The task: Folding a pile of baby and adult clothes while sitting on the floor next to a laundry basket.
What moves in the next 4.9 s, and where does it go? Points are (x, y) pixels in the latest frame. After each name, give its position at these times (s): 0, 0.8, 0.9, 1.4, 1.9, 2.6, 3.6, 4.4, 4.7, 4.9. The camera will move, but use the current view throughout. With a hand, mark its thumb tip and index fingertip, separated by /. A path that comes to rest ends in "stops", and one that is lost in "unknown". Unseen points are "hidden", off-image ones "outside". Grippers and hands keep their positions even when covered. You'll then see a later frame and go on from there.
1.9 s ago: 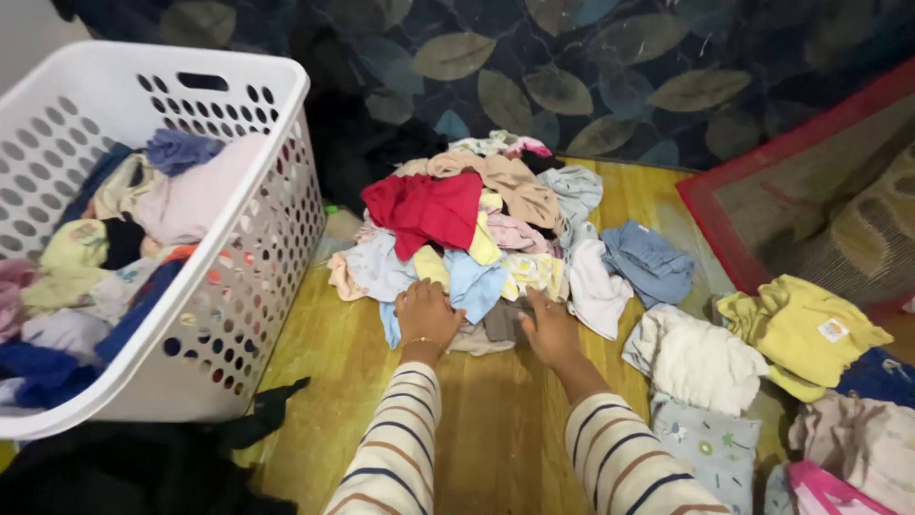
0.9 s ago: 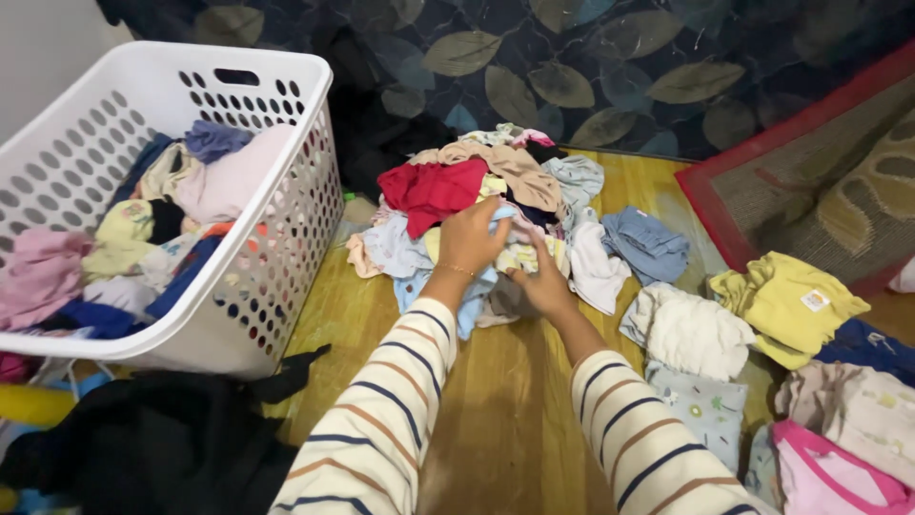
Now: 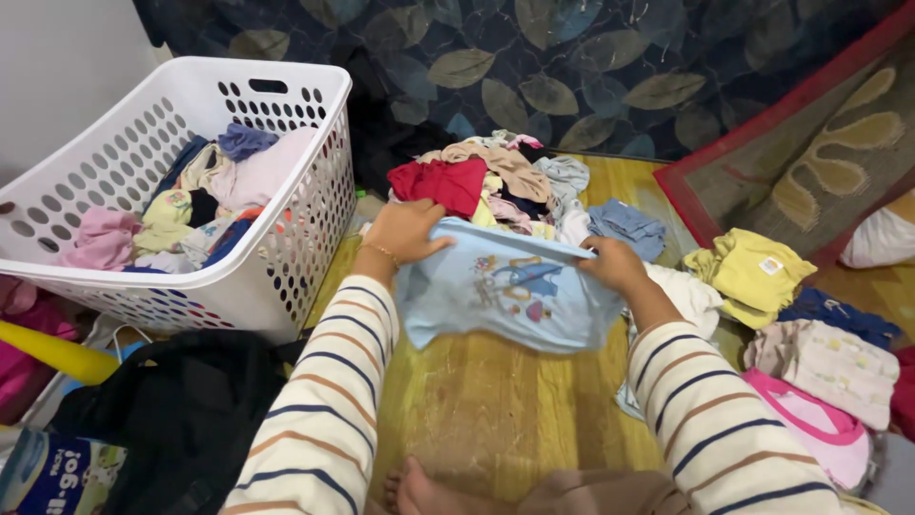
light blue baby shirt with elephant print: (508, 289) (497, 375) (499, 380) (500, 385) (500, 381) (497, 365) (504, 359) (495, 375) (482, 371) (467, 371)
left hand: (450, 236)/(436, 217) (415, 421)/(422, 408) (409, 438)/(414, 423) (400, 430)/(414, 425) (402, 419)/(409, 414) (397, 362)/(399, 361) (440, 307)/(443, 304) (442, 388)/(436, 352) stops
right hand: (580, 265)/(579, 252) (587, 411)/(588, 410) (591, 446)/(590, 431) (593, 453)/(599, 440) (598, 436)/(600, 429) (584, 386)/(587, 373) (583, 332)/(586, 323) (581, 382)/(594, 390) (540, 354)/(560, 344) (493, 366)/(511, 348)

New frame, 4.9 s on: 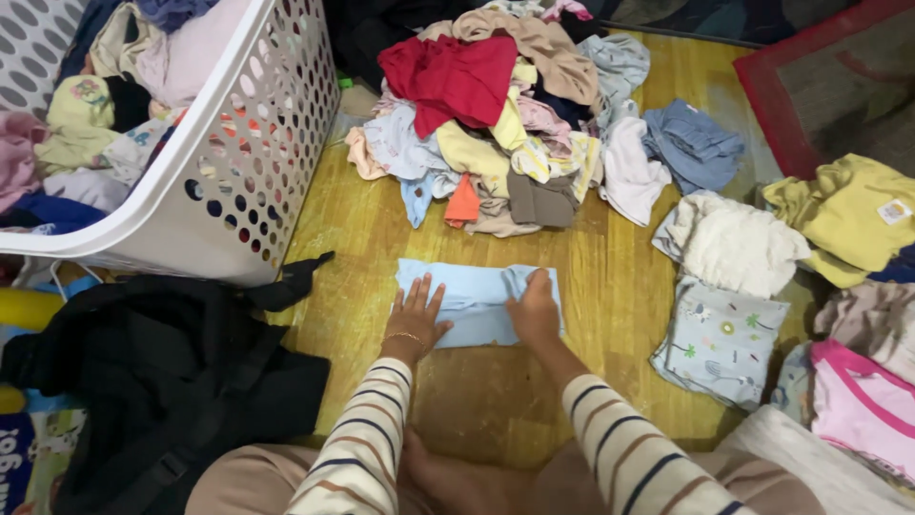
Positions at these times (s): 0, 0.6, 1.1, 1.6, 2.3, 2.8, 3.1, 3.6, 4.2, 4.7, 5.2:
light blue baby shirt with elephant print: (480, 302) (468, 302) (469, 305) (505, 292) (508, 292) (511, 285) (512, 293) (524, 271) (537, 311) (616, 334) (591, 294)
left hand: (452, 322)/(441, 282) (516, 338)/(511, 296) (531, 347)/(513, 298) (580, 316)/(567, 280) (480, 299)/(468, 284) (499, 301)/(485, 270) (498, 288)/(477, 291) (536, 303)/(540, 297) (518, 319)/(502, 311) (595, 313)/(555, 280) (566, 292)/(566, 284)
right hand: (509, 297)/(531, 278) (518, 311)/(530, 275) (545, 302)/(558, 282) (568, 275)/(585, 280) (514, 295)/(512, 274) (505, 302)/(506, 270) (530, 283)/(538, 274) (582, 241)/(550, 261) (563, 312)/(565, 301) (605, 292)/(592, 293) (636, 289)/(652, 276)

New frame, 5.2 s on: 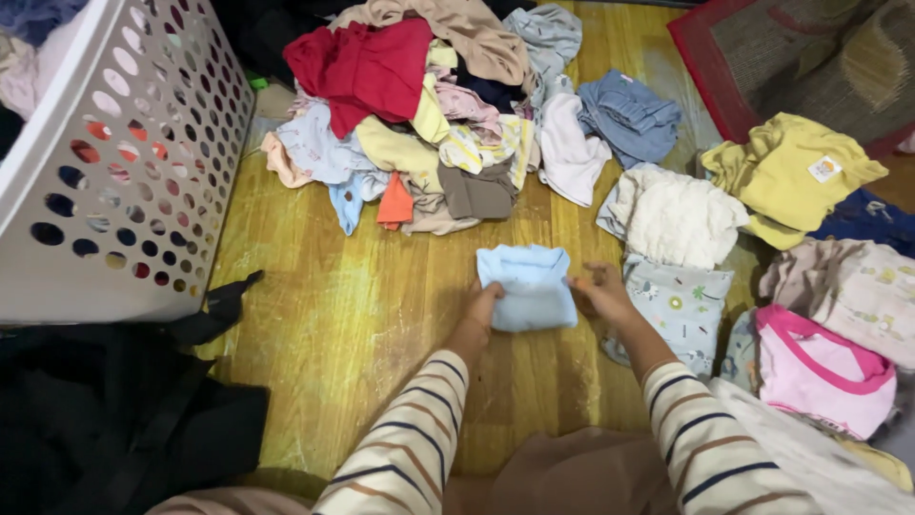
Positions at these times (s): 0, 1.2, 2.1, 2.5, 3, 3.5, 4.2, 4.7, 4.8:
light blue baby shirt with elephant print: (526, 288) (545, 248) (564, 247) stops
light blue baby shirt with round cartoon print: (347, 203) (347, 203) (347, 203) (332, 199) (328, 238) (391, 280) (444, 299) (443, 284) (446, 286)
left hand: (500, 288)/(500, 279) (533, 268)/(521, 231) (323, 226)/(295, 214) (339, 222)/(326, 208) (371, 243)/(371, 234) (383, 194)/(393, 201) (402, 257)/(385, 225) (357, 221)/(366, 189) (342, 214)/(356, 185)
right hand: (566, 280)/(583, 263) (546, 251)/(564, 227) (383, 223)/(387, 213) (379, 220)/(386, 211) (395, 214)/(386, 220) (406, 260)/(396, 207) (512, 317)/(513, 294) (531, 296)/(530, 272) (538, 293)/(544, 271)

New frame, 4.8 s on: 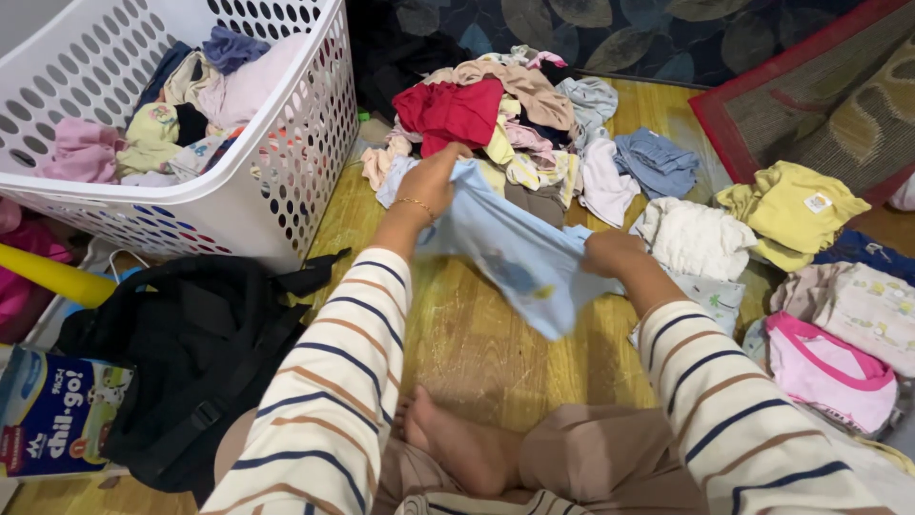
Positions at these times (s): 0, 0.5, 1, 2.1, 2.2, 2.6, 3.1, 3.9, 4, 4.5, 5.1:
light blue baby shirt with round cartoon print: (515, 252) (487, 249) (482, 305) (496, 284) (497, 284) (490, 280) (484, 279) (475, 296) (477, 295) (441, 287) (456, 284)
left hand: (450, 179)/(465, 156) (387, 244)/(391, 228) (386, 361)/(395, 356) (427, 234)/(443, 227) (428, 240)/(445, 232) (414, 238)/(417, 233) (396, 251)/(400, 247) (464, 312)/(462, 285) (475, 326)/(474, 293) (458, 308)/(461, 286) (502, 300)/(501, 290)
right hand: (587, 273)/(593, 259) (583, 278)/(576, 267) (584, 370)/(581, 365) (546, 245)/(548, 223) (548, 245)/(544, 219) (558, 232)/(556, 228) (572, 257)/(572, 255) (552, 303)/(570, 313) (543, 289)/(568, 292) (482, 284)/(487, 273) (512, 293)/(520, 298)

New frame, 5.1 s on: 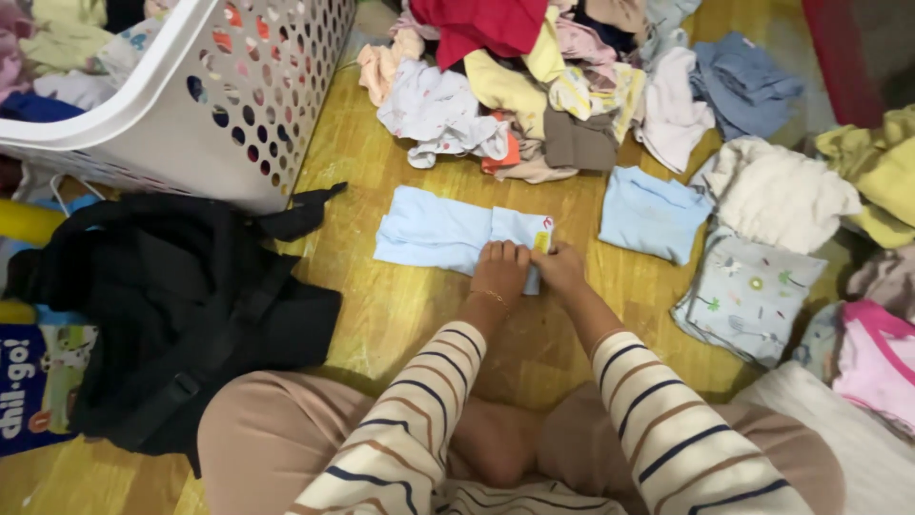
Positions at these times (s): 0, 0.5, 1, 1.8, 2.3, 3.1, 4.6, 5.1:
light blue baby shirt with round cartoon print: (466, 237) (497, 240) (488, 237) (500, 243) (494, 263) (490, 258) (487, 275) (485, 265)
left hand: (521, 260)/(519, 248) (524, 262)/(524, 240) (446, 238)/(434, 237) (471, 219)/(482, 213) (456, 253)/(454, 247) (458, 228)/(438, 225) (454, 284)/(447, 247) (445, 251)/(435, 249)
right hand: (531, 250)/(538, 254) (529, 221)/(547, 225) (463, 235)/(470, 222) (486, 285)/(471, 276) (530, 236)/(540, 239) (527, 243)/(537, 240) (517, 269)/(526, 267) (510, 260)/(520, 251)

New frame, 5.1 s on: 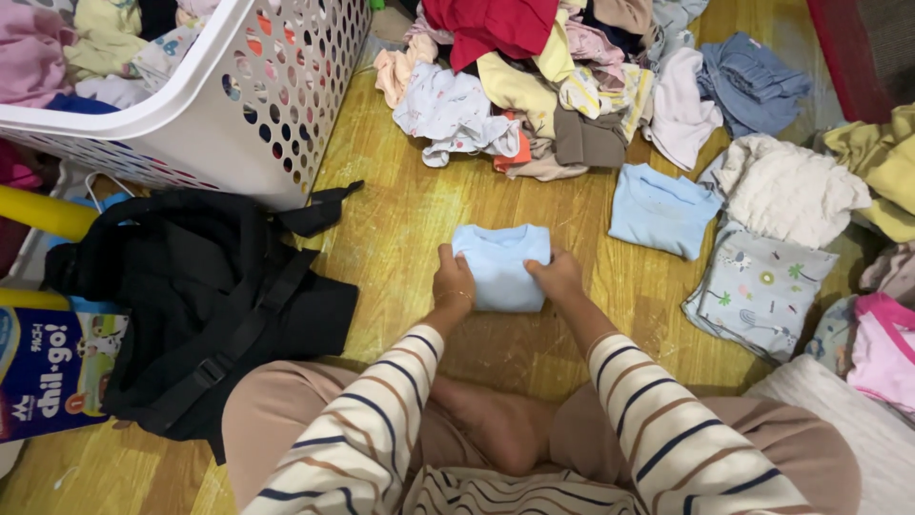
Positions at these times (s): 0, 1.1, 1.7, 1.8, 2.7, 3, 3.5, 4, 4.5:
light blue baby shirt with round cartoon print: (502, 266) (526, 239) (633, 176) (649, 175) (655, 186) (666, 182) (677, 200) stops
left hand: (461, 252)/(452, 249) (494, 230)/(478, 228) (607, 154)/(589, 151) (624, 148)/(607, 145) (634, 178)/(629, 151) (606, 134)/(583, 117) (494, 116)/(472, 109) (391, 129)/(391, 129) (399, 114)/(398, 115)
right hand: (527, 261)/(536, 253) (546, 244)/(556, 226) (675, 175)/(687, 161) (691, 168)/(708, 152) (695, 184)/(731, 177) (728, 162)/(748, 164) (677, 138)/(658, 148) (610, 151)/(596, 158) (583, 127)/(563, 140)

